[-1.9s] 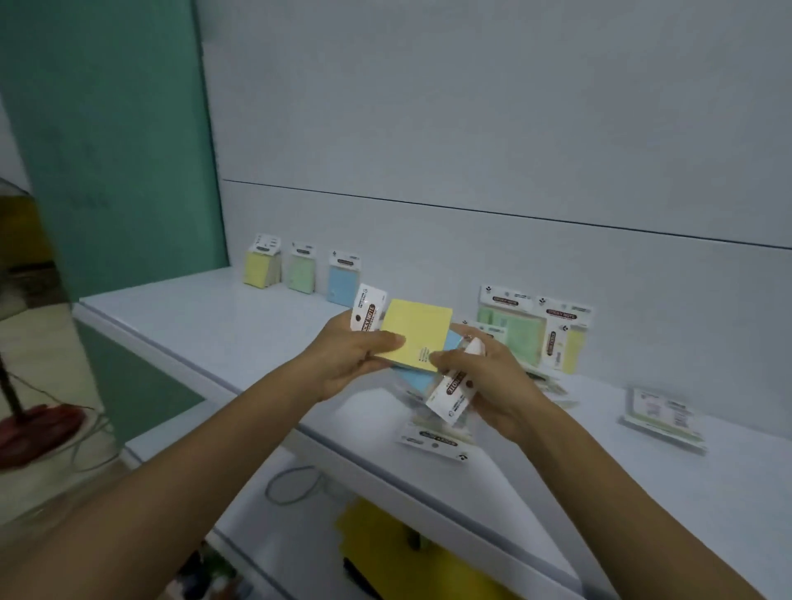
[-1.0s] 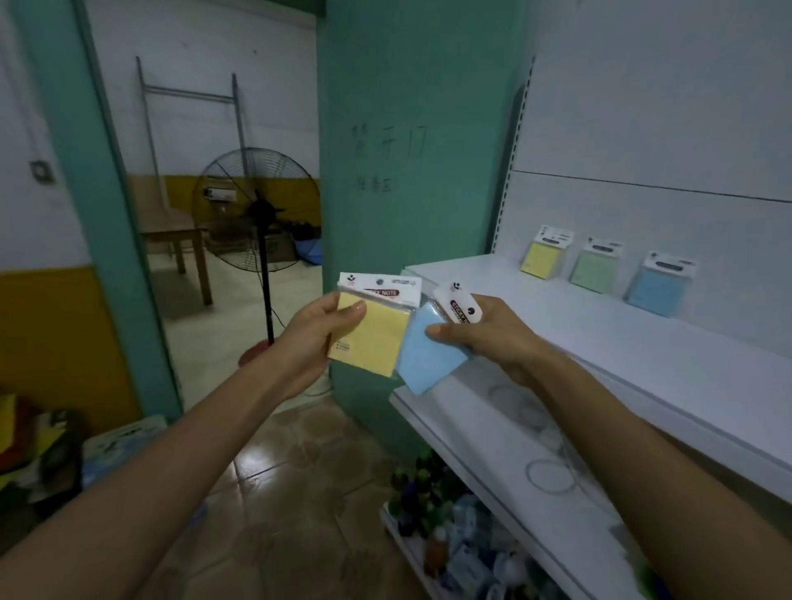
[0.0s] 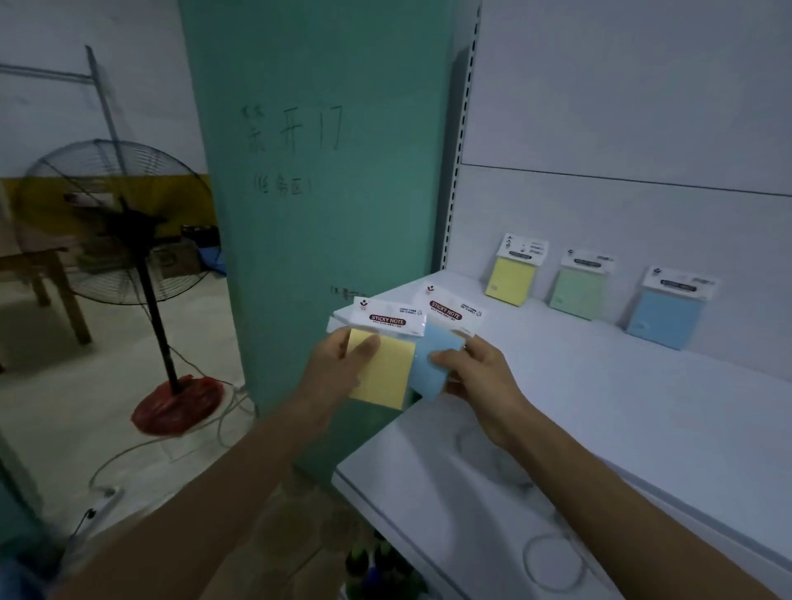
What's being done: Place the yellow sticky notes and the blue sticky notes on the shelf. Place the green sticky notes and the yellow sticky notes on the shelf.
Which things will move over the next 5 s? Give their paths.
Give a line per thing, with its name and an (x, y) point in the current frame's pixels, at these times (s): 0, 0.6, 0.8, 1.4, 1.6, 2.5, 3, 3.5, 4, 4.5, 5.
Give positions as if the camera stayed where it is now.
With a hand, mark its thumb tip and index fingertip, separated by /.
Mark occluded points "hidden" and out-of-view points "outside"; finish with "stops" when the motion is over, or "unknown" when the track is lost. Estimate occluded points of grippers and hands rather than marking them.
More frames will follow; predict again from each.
yellow sticky note pack: (382, 355) (505, 300) (514, 287) (522, 285) (518, 272) stops
blue sticky note pack: (439, 344) (554, 308) (554, 301) (549, 299) (564, 304) (667, 311) stops
left hand: (373, 336)/(376, 340) (495, 290)/(500, 278) (505, 279)/(503, 263) (505, 274)/(498, 262) (520, 260)/(520, 237) (648, 334)/(642, 306) (641, 334)/(628, 312) (679, 438)/(702, 383) outside unknown
right hand: (432, 358)/(435, 352) (557, 317)/(559, 302) (558, 309)/(562, 293) (552, 304)/(562, 294) (565, 305)/(581, 302) (666, 325)/(689, 328) (685, 339)/(721, 341) (723, 467)/(782, 454) outside unknown

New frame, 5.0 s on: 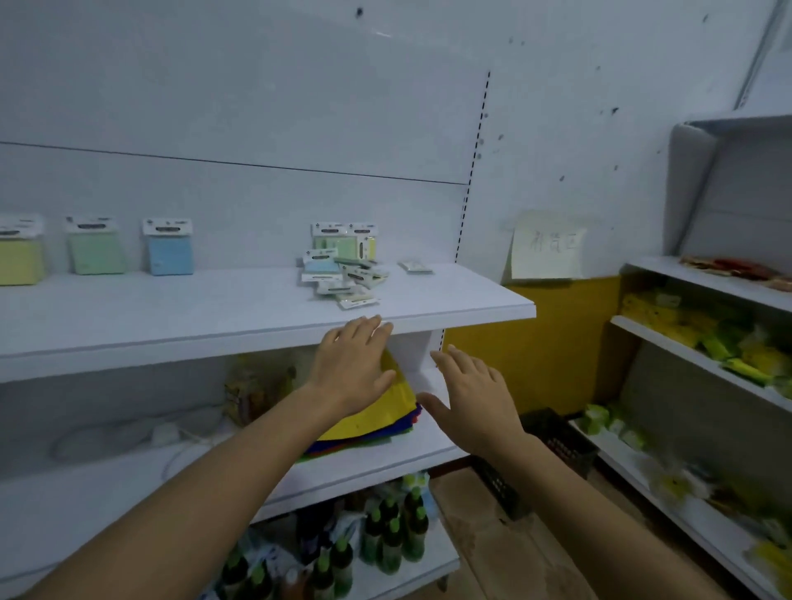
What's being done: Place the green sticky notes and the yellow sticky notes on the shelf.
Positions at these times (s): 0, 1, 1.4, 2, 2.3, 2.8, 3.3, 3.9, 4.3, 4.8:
green sticky note pack: hidden (346, 283) (346, 280) (362, 257) (353, 256) (354, 247) (211, 260) outside outside outside
yellow sticky note pack: hidden (366, 276) (362, 274) (386, 262) (380, 258) (383, 247) (305, 251) outside outside (24, 273)
left hand: (397, 363)/(389, 313) (366, 285)/(351, 265) (367, 284)/(348, 273) (370, 259)/(352, 256) (365, 256)/(347, 256) (365, 251)/(349, 245) (227, 271)/(205, 264) outside outside outside
right hand: (416, 387)/(431, 344) (366, 281)/(372, 261) (365, 276)/(357, 270) (386, 240)/(374, 249) (374, 259)/(362, 253) (376, 256)/(378, 246) (302, 256)/(305, 245) outside outside (31, 277)/(19, 261)

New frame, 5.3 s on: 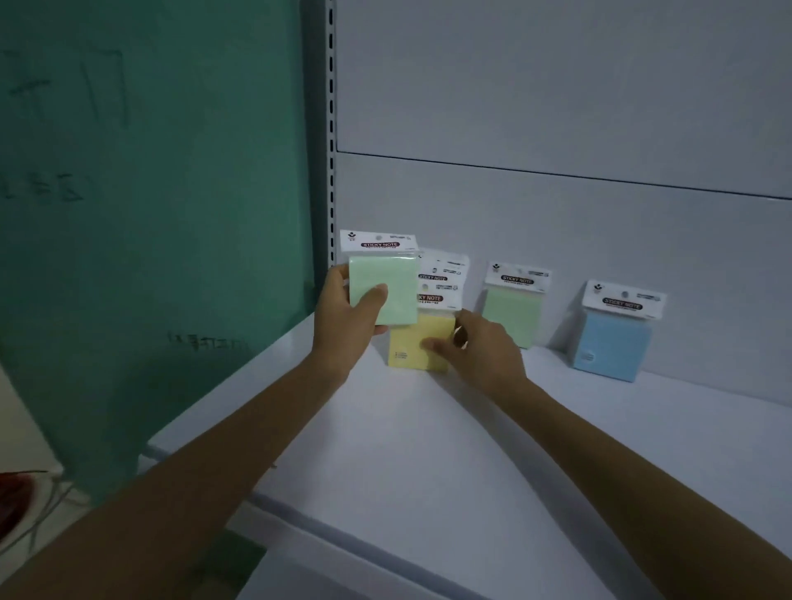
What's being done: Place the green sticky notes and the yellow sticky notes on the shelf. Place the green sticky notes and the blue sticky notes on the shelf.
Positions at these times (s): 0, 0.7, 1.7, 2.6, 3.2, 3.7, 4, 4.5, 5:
green sticky note pack: (381, 280) (484, 285) (511, 309) stops
yellow sticky note pack: (423, 328) (409, 293) (427, 308) stops
left hand: (379, 284)/(364, 269) (473, 293)/(467, 272) (456, 324)/(404, 271) (455, 322)/(406, 288) (439, 369)/(422, 286) outside unknown
right hand: (425, 340)/(447, 337) (509, 281)/(490, 288) (507, 320)/(533, 324) (520, 322)/(555, 311) (498, 384)/(552, 360) outside unknown

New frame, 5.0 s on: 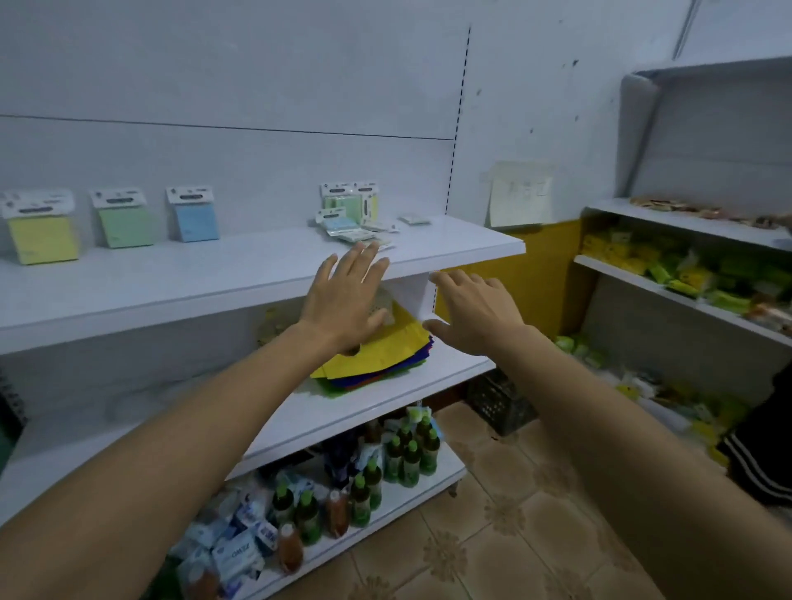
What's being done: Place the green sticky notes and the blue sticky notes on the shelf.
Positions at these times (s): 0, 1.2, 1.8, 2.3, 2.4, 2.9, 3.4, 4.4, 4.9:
green sticky note pack: hidden (386, 226) (386, 226) (391, 222) (394, 217) (394, 214) (388, 188) (209, 273) (135, 299)
blue sticky note pack: (415, 220) (415, 220) (415, 220) (410, 220) (407, 222) (412, 208) (397, 197) (250, 261) (225, 258)
left hand: (386, 306)/(383, 252) (405, 224)/(396, 207) (401, 231)/(384, 219) (399, 227)/(386, 225) (396, 219)/(389, 227) (379, 197)/(388, 206) (395, 197)/(387, 192) (230, 275)/(200, 268) (132, 312)/(116, 294)
right hand: (421, 317)/(430, 268) (411, 225)/(411, 214) (410, 220)/(409, 204) (410, 222)/(412, 226) (410, 226)/(407, 225) (416, 190)/(418, 204) (403, 184)/(401, 190) (245, 266)/(233, 266) (216, 262)/(211, 261)

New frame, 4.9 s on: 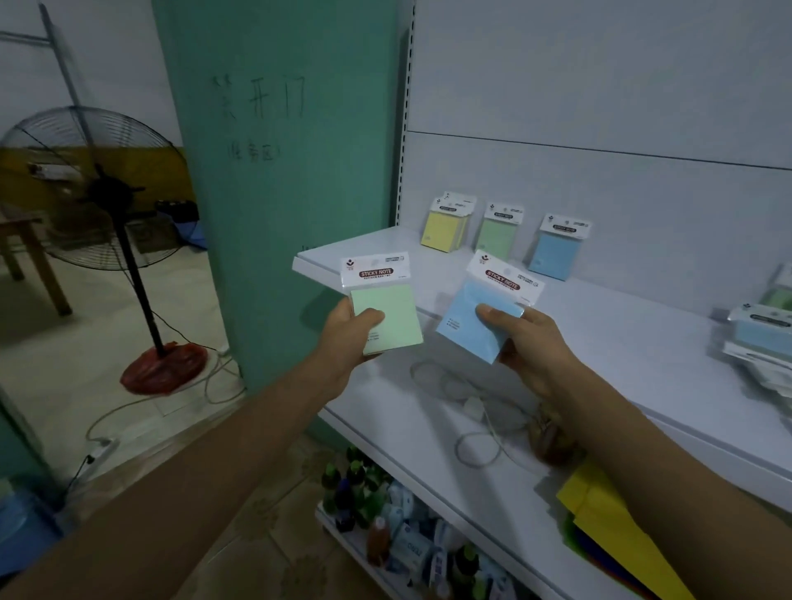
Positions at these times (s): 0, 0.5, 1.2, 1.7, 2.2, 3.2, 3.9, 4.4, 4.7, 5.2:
green sticky note pack: (382, 306) (445, 242) (498, 245) (501, 239) (501, 238) stops
blue sticky note pack: (488, 309) (536, 259) (566, 273) (559, 249) stops
green sticky note pack: (788, 384) (788, 384) (788, 384) (788, 384) (788, 384) (788, 384) (788, 384) (788, 384) (788, 384) outside
left hand: (379, 315)/(380, 294) (442, 241)/(438, 227) (492, 253)/(491, 243) (492, 244)/(487, 236) (488, 243)/(482, 227) (491, 237)/(482, 211) (584, 294)/(596, 281) (747, 488)/(768, 474) outside outside
right hand: (478, 309)/(481, 304) (528, 270)/(534, 256) (564, 285)/(566, 271) (562, 258)/(583, 252) (557, 262)/(575, 260) (559, 265)/(579, 263) (612, 344)/(637, 311) (786, 571)/outside outside outside

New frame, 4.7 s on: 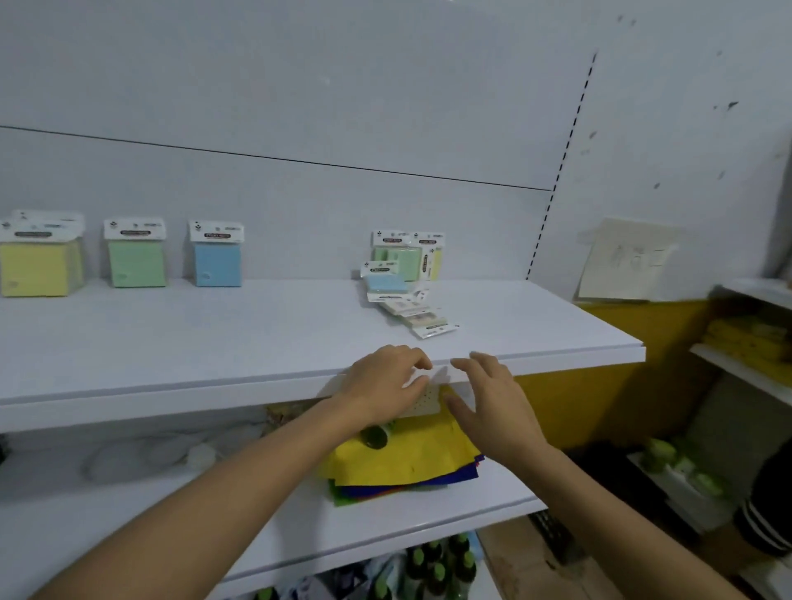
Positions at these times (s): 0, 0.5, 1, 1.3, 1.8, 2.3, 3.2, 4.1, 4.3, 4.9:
green sticky note pack: (407, 307) (410, 307) (410, 308) (399, 289) (385, 297) (402, 301) (366, 314) outside outside outside
blue sticky note pack: (386, 286) (386, 286) (386, 283) (406, 286) (435, 297) (455, 283) (404, 292) (111, 429) (90, 423) outside
left hand: (430, 370)/(431, 362) (419, 316)/(414, 296) (410, 306)/(416, 297) (396, 290)/(394, 292) (383, 281)/(386, 285) (425, 307)/(411, 300) (396, 309)/(384, 299) (25, 464)/(20, 442) (3, 453)/(3, 433) outside
right hand: (443, 390)/(453, 353) (438, 294)/(440, 281) (379, 285)/(379, 279) (412, 284)/(422, 288) (447, 299)/(445, 301) (482, 270)/(467, 288) (421, 304)/(410, 291) (109, 455)/(106, 410) (86, 451)/(80, 404) outside

